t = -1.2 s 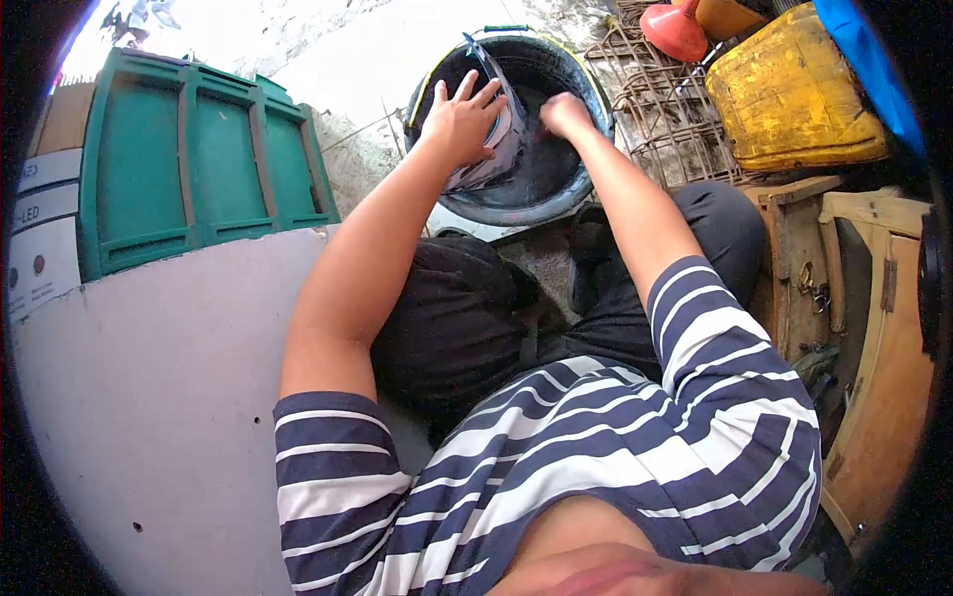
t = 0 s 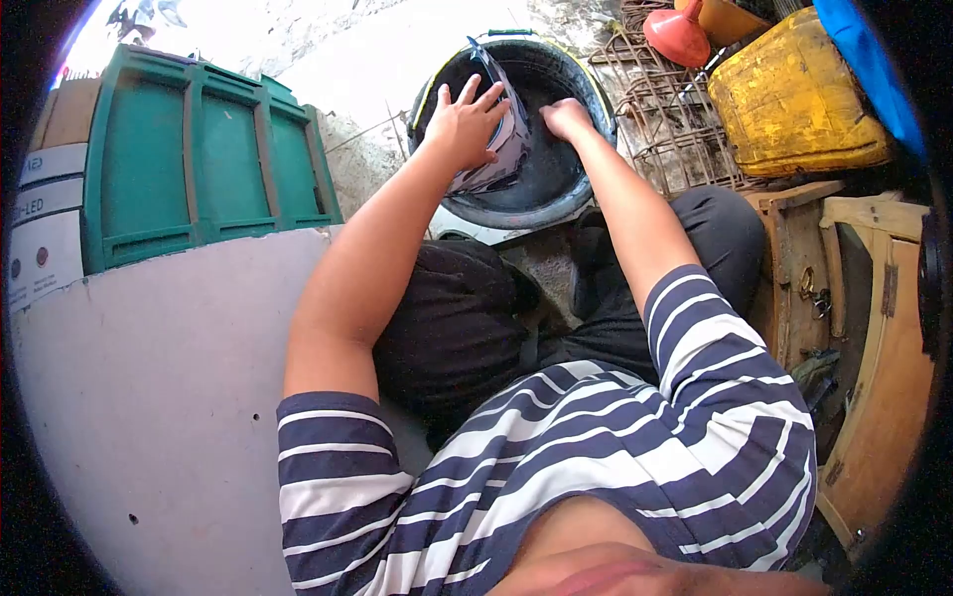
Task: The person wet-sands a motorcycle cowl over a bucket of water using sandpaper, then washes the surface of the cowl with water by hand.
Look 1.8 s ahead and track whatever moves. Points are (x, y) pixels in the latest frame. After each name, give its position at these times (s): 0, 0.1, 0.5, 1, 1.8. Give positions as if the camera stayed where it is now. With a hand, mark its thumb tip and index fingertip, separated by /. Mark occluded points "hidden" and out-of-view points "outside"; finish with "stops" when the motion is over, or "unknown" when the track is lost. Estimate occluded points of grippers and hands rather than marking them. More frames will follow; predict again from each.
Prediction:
right hand: (541, 111)/(550, 113) (541, 123)/(552, 123) (531, 104)/(523, 113) (544, 152)/(550, 148) (529, 108)/(526, 117)

